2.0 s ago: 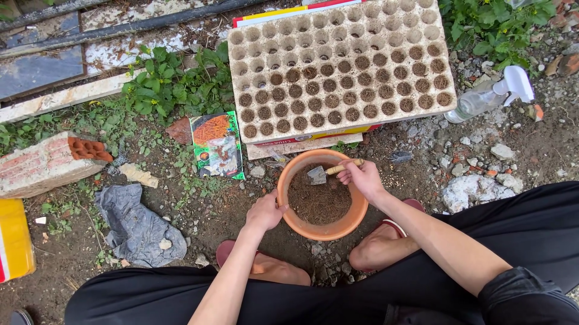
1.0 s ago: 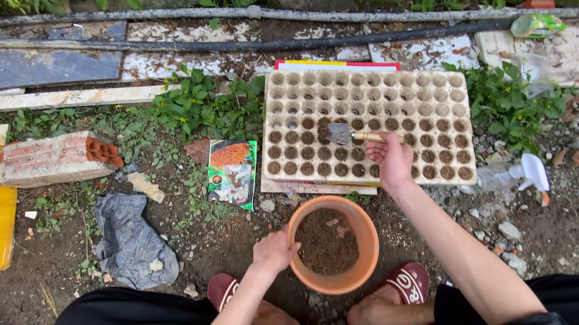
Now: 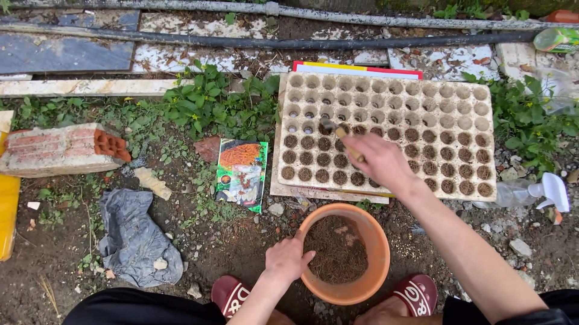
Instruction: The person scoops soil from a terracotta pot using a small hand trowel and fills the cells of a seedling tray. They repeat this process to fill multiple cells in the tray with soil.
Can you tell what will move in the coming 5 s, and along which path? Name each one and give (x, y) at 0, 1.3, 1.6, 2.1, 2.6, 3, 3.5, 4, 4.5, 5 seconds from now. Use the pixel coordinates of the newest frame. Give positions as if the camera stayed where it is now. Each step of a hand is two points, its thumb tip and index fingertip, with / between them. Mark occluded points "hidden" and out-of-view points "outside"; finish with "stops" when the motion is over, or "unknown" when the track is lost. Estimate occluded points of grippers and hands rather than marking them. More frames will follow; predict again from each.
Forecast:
small hand trowel with wooden handle: (341, 135) (362, 130) (372, 134) (372, 229) (384, 235) (372, 235) (375, 232) (376, 234) (368, 237) (366, 234)
left hand: (311, 254)/(296, 236) (312, 257)/(294, 232) (304, 253)/(292, 239) (307, 245)/(306, 258) (307, 249)/(307, 260) (310, 252)/(309, 257) (314, 251)/(302, 252) (310, 250)/(295, 241) (305, 246)/(296, 243) (304, 248)/(298, 247)
right hand: (347, 151)/(344, 140) (387, 128)/(378, 126) (397, 126)/(382, 144) (383, 228)/(379, 228) (384, 230)/(388, 240) (372, 241)/(368, 231) (375, 238)/(371, 229) (376, 236)/(374, 232) (375, 235)/(371, 242) (373, 235)/(369, 233)

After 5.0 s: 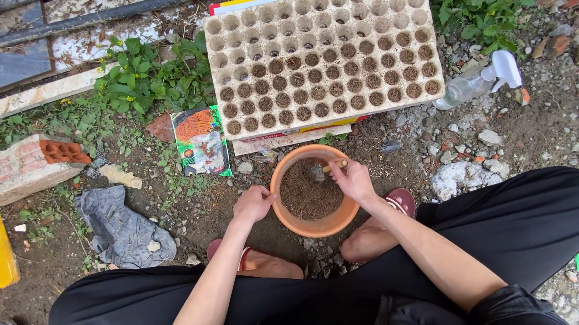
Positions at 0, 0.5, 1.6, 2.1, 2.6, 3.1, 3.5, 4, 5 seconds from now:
small hand trowel with wooden handle: (327, 169) (326, 168) (317, 113) (277, 64) (265, 79) (285, 69) (291, 67) (292, 66) (292, 40)
right hand: (333, 167)/(331, 167) (341, 157)/(336, 165) (346, 108)/(335, 106) (290, 65)/(287, 61) (276, 95)/(267, 84) (305, 67)/(298, 61) (311, 65)/(305, 65) (313, 64)/(305, 67) (298, 67)/(295, 50)

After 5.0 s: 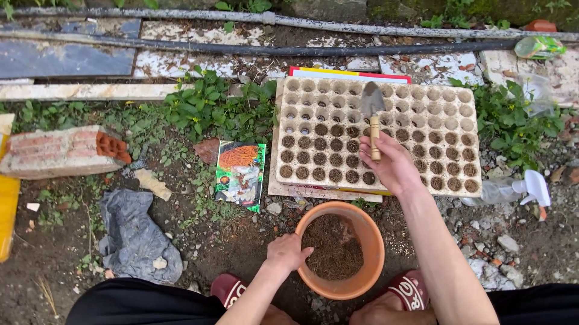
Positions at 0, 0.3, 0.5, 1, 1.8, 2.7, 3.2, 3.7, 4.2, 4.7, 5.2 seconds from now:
small hand trowel with wooden handle: (374, 120) (352, 114) (347, 112) (332, 118) (333, 122) (332, 117) (336, 112) (334, 117) (330, 115) (337, 114) (333, 110)
right hand: (376, 142)/(370, 127) (342, 130)/(344, 125) (335, 123)/(337, 119) (326, 127)/(326, 124) (325, 129)/(330, 129) (321, 126)/(331, 130) (327, 121)/(325, 120) (325, 125)/(327, 124) (322, 122)/(326, 124) (329, 122)/(328, 122) (326, 119)/(327, 121)

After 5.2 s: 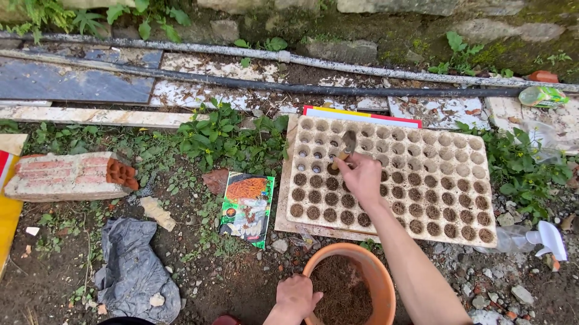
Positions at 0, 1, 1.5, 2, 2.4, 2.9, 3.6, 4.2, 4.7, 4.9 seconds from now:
small hand trowel with wooden handle: (345, 152) (387, 236) (397, 254) (409, 260) (407, 257) (403, 259) (412, 299) (402, 282) (390, 280) (386, 284)
terracotta pot: (348, 291) (346, 293) (357, 296) (363, 302) (361, 298) (357, 300) (357, 296) (350, 292) (362, 301) (361, 301)
left hand: (319, 298)/(299, 289) (318, 292)/(296, 269) (320, 288)/(306, 287) (324, 292)/(303, 276) (319, 290)/(299, 275) (321, 294)/(302, 277) (322, 294)/(302, 278) (306, 284)/(297, 273) (320, 314)/(315, 322) (320, 317)/(313, 324)
right hand: (338, 160)/(338, 162) (382, 236)/(379, 220) (392, 266)/(386, 268) (403, 277)/(396, 276) (405, 275)/(399, 271) (397, 277)/(389, 282) (420, 303)/(412, 302) (410, 274)/(404, 273) (387, 279)/(392, 291) (384, 281)/(388, 293)

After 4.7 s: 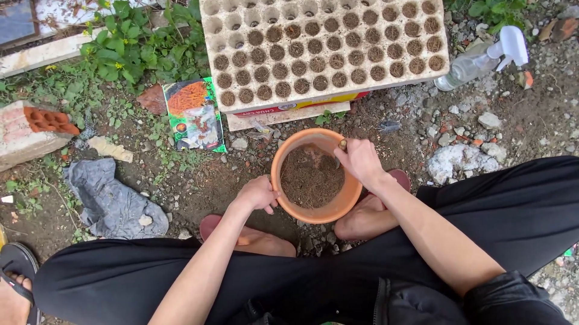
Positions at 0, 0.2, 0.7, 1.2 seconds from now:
small hand trowel with wooden handle: (341, 150) (337, 155) (315, 156) (309, 171)
left hand: (277, 197)/(275, 204) (276, 198)/(273, 206) (275, 196)/(266, 206) (278, 196)/(265, 196)
right hand: (337, 149)/(345, 159) (334, 152)/(340, 162) (320, 168)/(314, 161) (312, 179)/(303, 172)

